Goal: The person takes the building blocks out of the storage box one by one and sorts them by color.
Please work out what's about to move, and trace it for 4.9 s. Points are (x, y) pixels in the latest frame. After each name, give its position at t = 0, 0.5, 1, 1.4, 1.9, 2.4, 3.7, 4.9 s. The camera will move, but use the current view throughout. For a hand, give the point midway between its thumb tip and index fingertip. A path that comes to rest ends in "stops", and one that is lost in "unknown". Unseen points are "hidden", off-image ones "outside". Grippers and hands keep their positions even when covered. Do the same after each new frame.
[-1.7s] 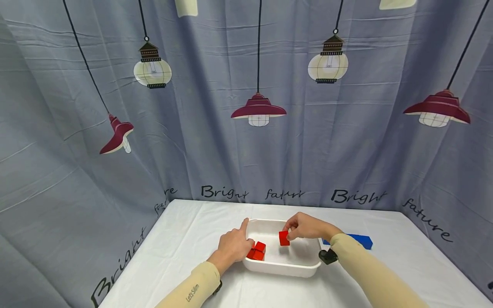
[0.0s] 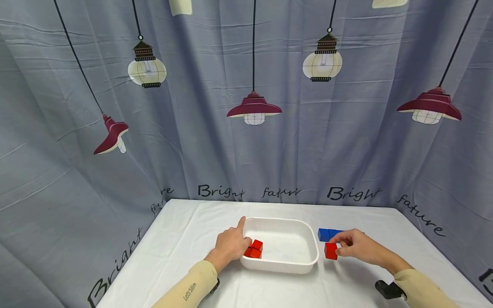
red cube block: (330, 251) (330, 261) stops
right hand: (339, 249) (340, 260) (339, 261) (337, 256) (322, 242) (301, 234) (270, 235) (266, 246)

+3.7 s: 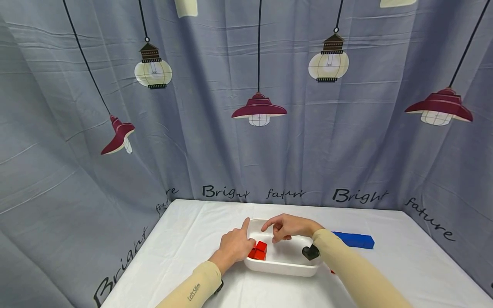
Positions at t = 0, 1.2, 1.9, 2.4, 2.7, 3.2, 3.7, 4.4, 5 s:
red cube block: (262, 246) (262, 246) (262, 246) (270, 237) (276, 233) (291, 235) (310, 236) (329, 241) (343, 248)
right hand: (274, 237) (270, 248) (271, 246) (278, 236) (284, 232) (299, 233) (319, 235) (340, 241) (354, 248)

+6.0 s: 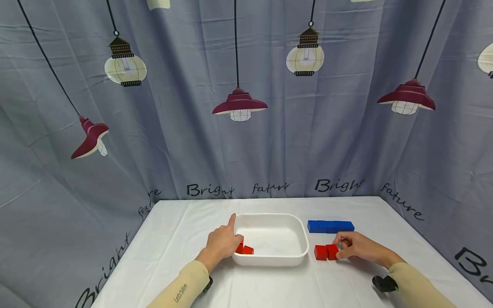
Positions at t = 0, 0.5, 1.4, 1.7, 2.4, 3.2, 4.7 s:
right hand: (341, 251) (339, 252) (336, 245) (331, 235) (303, 225) (274, 228) (255, 249)

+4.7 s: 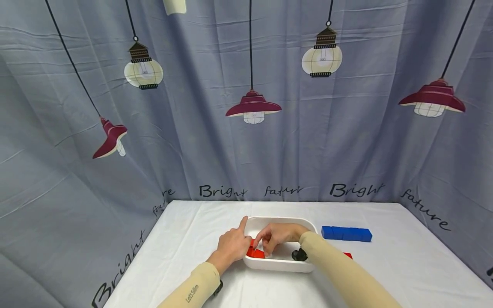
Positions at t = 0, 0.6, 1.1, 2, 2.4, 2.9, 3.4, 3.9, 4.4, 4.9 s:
red cube block: (259, 254) (260, 254) (263, 252) (279, 239) (290, 235) (309, 230) (329, 236) (346, 244) (357, 253) (359, 261)
right hand: (267, 253) (268, 254) (271, 250) (286, 236) (298, 231) (317, 227) (338, 233) (355, 241) (366, 249) (368, 257)

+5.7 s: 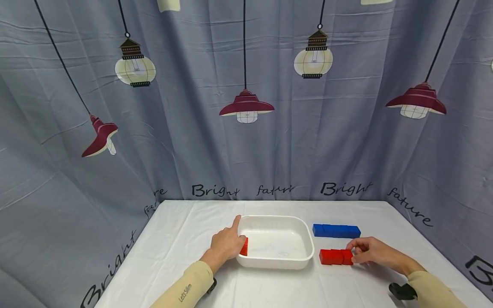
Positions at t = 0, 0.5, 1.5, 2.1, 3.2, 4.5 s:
right hand: (356, 255) (351, 246) (312, 227) (281, 227) (257, 240) (257, 245)

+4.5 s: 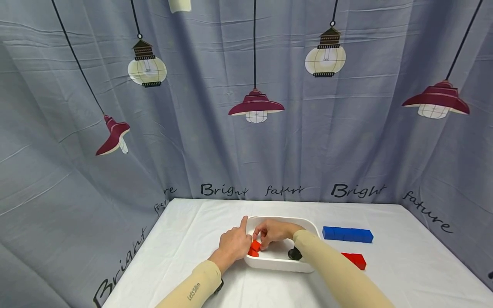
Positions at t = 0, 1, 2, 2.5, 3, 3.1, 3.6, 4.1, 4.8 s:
red triangular block: (256, 246) (284, 235) (331, 238) (349, 245) (363, 248) (365, 249) (370, 261) stops
right hand: (265, 246) (294, 236) (342, 239) (359, 245) (372, 249) (375, 251) (380, 261) (377, 263) (370, 254)

